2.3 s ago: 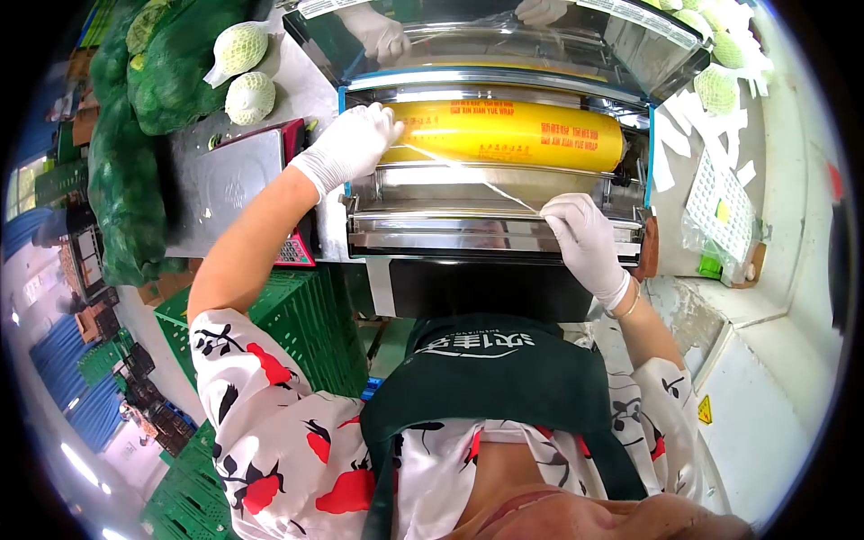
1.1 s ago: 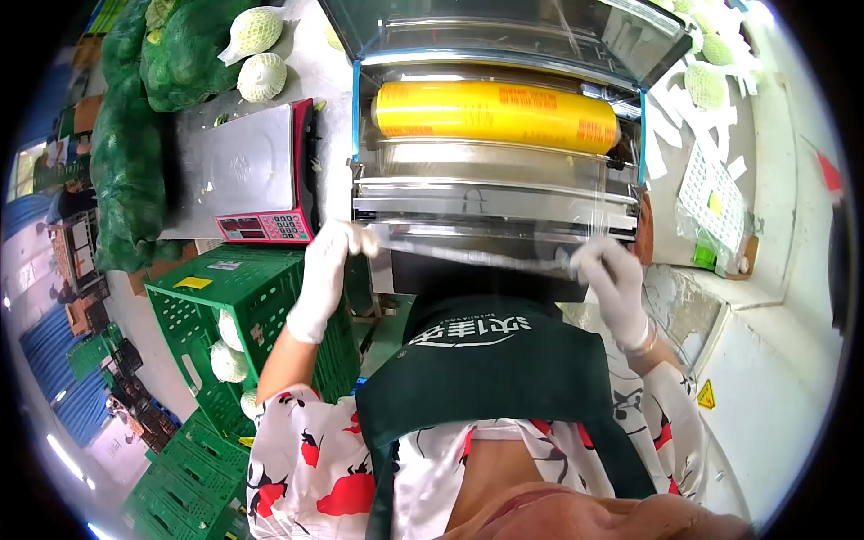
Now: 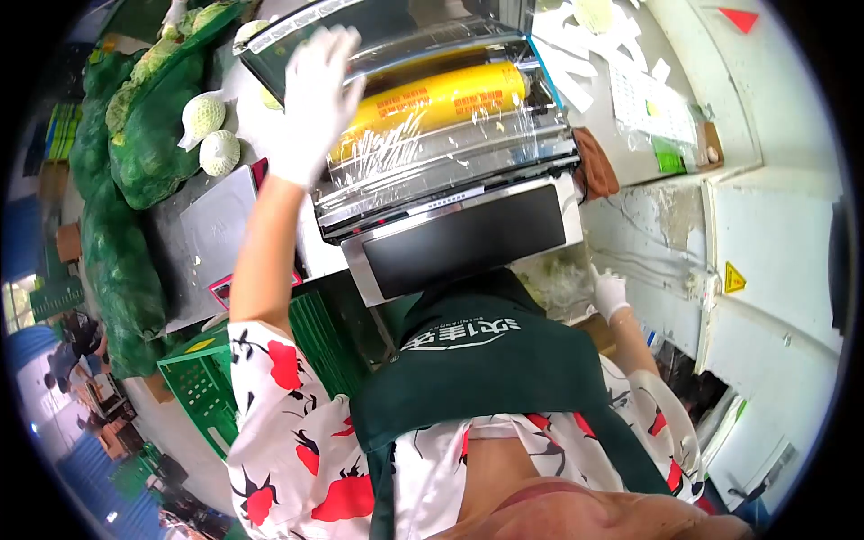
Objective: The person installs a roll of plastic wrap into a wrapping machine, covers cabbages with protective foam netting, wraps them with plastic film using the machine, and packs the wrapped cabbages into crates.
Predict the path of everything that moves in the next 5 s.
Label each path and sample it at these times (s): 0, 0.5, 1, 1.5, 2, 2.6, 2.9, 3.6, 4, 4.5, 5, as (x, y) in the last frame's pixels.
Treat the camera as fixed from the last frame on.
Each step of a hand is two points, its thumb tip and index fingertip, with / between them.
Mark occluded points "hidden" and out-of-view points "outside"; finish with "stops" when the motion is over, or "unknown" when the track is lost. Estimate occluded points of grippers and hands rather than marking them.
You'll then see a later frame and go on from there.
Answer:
blue wrapping machine lid: (391, 30) (407, 82) (392, 109) (406, 102) (416, 106) stops
cabbage in foam net: hidden (377, 15) (377, 15) (377, 15) (377, 15) (402, 49) (388, 48) (428, 99) (435, 72) (416, 99) (409, 86)
left hand: (358, 70)/(358, 33) (352, 127)/(337, 124) (368, 277)/(351, 257) (330, 252)/(320, 232) (410, 48)/(415, 28) (388, 10)/(380, 29) (367, 14)/(370, 32) (385, 113)/(363, 100) (359, 194)/(313, 177) (397, 94)/(374, 73) (317, 189)/(291, 171)
right hand: (598, 278)/(596, 263) (564, 172)/(557, 158) (356, 78)/(347, 34) (371, 106)/(364, 60) outside/(420, 2) (398, 13)/(396, 36) (380, 4)/(377, 27) (466, 63)/(468, 71) (521, 109)/(549, 86) (436, 100)/(442, 63) (491, 113)/(513, 87)

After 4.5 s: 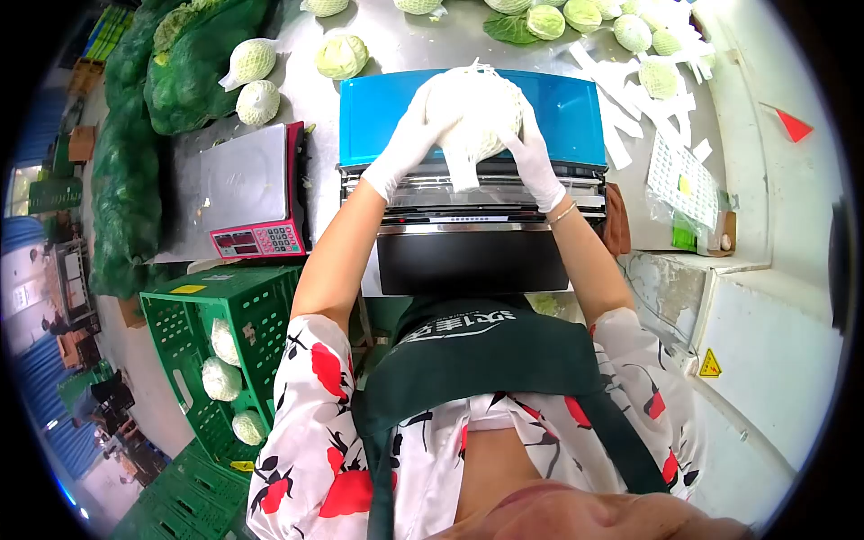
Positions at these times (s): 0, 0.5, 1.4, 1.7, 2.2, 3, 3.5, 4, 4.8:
cabbage in foam net: (473, 115) (468, 98) (468, 98) (468, 84) (481, 293) (479, 288) (480, 317) (325, 314) hidden
left hand: (460, 107)/(442, 77) (352, 173)/(331, 148) (408, 118)/(360, 35) (461, 116)/(433, 50) (456, 290)/(472, 273) (385, 278)/(403, 273) (442, 272)/(447, 249) (253, 323)/(281, 296) (284, 58)/(292, 57)
right hand: (494, 124)/(510, 89) (541, 153)/(568, 134) (515, 102)/(525, 32) (478, 115)/(495, 48) (505, 303)/(485, 287) (555, 298)/(550, 299) (471, 298)/(443, 290) (432, 225)/(420, 219) outside

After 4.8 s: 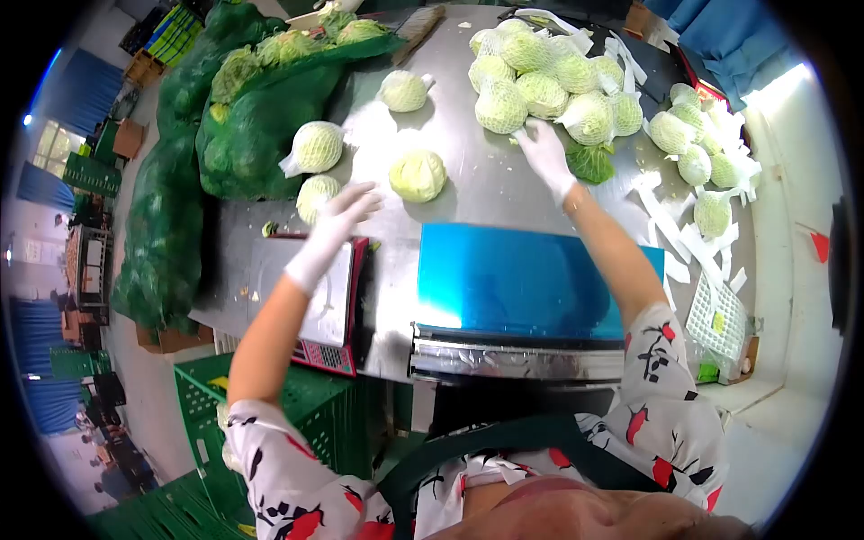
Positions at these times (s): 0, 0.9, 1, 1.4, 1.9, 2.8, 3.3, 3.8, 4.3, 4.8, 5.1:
cabbage in foam net: (501, 108) (501, 154) (467, 162) (300, 286) (285, 287) stops
cabbage in foam net: (589, 117) (589, 117) (589, 117) (585, 118) (568, 140) (565, 293) (562, 293) (563, 294) (563, 294) (564, 352) (529, 442)
left hand: (371, 196)/(375, 186) (499, 136)/(498, 136) (459, 148)/(458, 135) (282, 274)/(274, 269) (454, 186)/(443, 161) (557, 317)/(518, 274) (454, 349)/(434, 325) (464, 358)/(467, 340) (527, 343)/(508, 234) (556, 375)/(546, 312) (523, 434)/(528, 421)
right hand: (515, 132)/(527, 123) (519, 123)/(503, 130) (492, 134)/(479, 137) (581, 101)/(611, 99) (583, 151)/(596, 136) (606, 261)/(580, 261) (606, 316)/(609, 288) (615, 359)/(615, 350) (620, 345)/(652, 260) (589, 379)/(585, 328) (560, 443)/(538, 439)

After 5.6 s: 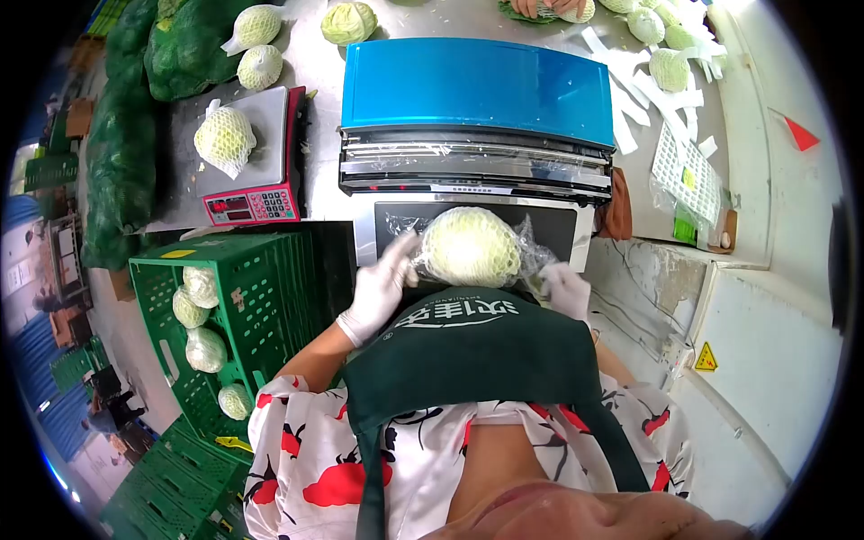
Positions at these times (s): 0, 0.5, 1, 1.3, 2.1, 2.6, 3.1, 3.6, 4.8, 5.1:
cabbage in foam net: (470, 248) (480, 275) (436, 298) (415, 278) (224, 348) stops
two cabbages in one foam net: (546, 3) (546, 3) (546, 3) (546, 3) (546, 3) (550, 3) outside (489, 85) (488, 72) (483, 60)
left hand: (408, 259)/(411, 229) (442, 291)/(441, 288) (404, 262)/(417, 230) (372, 269)/(376, 251) (170, 375)/(164, 383) (510, 1)/outside (541, 1)/outside (474, 112)/(415, 58) (431, 112)/(420, 25) (452, 83)/(427, 31)
right hand: (542, 276)/(541, 275) (476, 281)/(469, 278) (416, 244)/(412, 225) (381, 267)/(358, 272) (492, 71)/(484, 67) outside outside (518, 86)/(560, 67) (550, 116)/(561, 37) (520, 94)/(537, 34)

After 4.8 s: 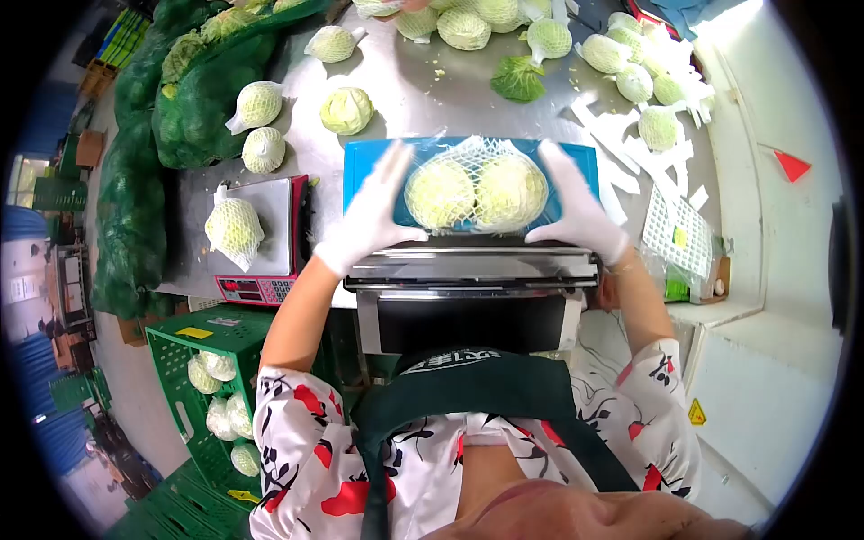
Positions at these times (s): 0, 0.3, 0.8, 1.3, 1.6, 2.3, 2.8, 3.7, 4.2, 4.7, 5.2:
two cabbages in one foam net: (477, 192) (472, 171) (481, 336) (473, 328) (476, 329) (494, 381) (346, 373) hidden hidden hidden hidden
cabbage in foam net: hidden hidden hidden (423, 76) (423, 76) (423, 76) (423, 76) (423, 76) (423, 76) (439, 49) (475, 196)
left hand: (424, 232)/(411, 147) (444, 200)/(419, 139) (429, 322)/(441, 321) (417, 353)/(406, 322) (387, 330)/(392, 312) (427, 365)/(431, 371) (233, 418)/(254, 380) (177, 407)/(169, 396) (364, 83)/(374, 91) (396, 51)/(398, 57) (463, 227)/(426, 169)
right hand: (535, 229)/(547, 147) (508, 205)/(525, 134) (527, 343)/(516, 321) (525, 363)/(519, 343) (557, 335)/(549, 344) (506, 332)/(485, 335) (382, 351)/(325, 365) (419, 199)/(405, 194) (446, 52)/(453, 68) (462, 39)/(452, 33) (498, 237)/(521, 171)

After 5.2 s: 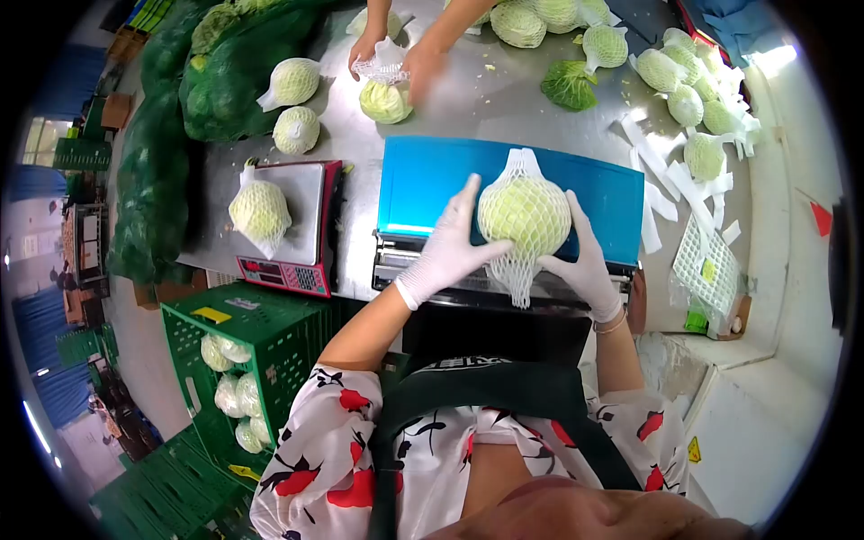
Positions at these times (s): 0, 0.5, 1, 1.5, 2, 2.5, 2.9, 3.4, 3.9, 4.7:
cabbage in foam net: (259, 211) (259, 211) (259, 211) (259, 211) (259, 211) (259, 211) (259, 211) (259, 211) (258, 210) (464, 195)
cabbage in foam net: (522, 217) (512, 233) (512, 233) (525, 228) (493, 358) (484, 359) (480, 369) (404, 406) (231, 403) (238, 390)
left hand: (505, 246)/(472, 178) (431, 272)/(410, 236) (410, 341)/(388, 217) (511, 265)/(506, 199) (481, 350)/(481, 354) (413, 347)/(422, 330) (449, 377)/(454, 359) (363, 380)/(405, 376) (209, 418)/(213, 395) (400, 247)/(379, 196)
right hand: (539, 261)/(572, 194) (591, 278)/(606, 265) (639, 333)/(648, 284) (537, 253)/(552, 191) (522, 350)/(504, 351) (571, 370)/(564, 381) (482, 365)/(482, 362) (435, 352)/(423, 335) (251, 236)/(270, 179) (448, 211)/(470, 164)

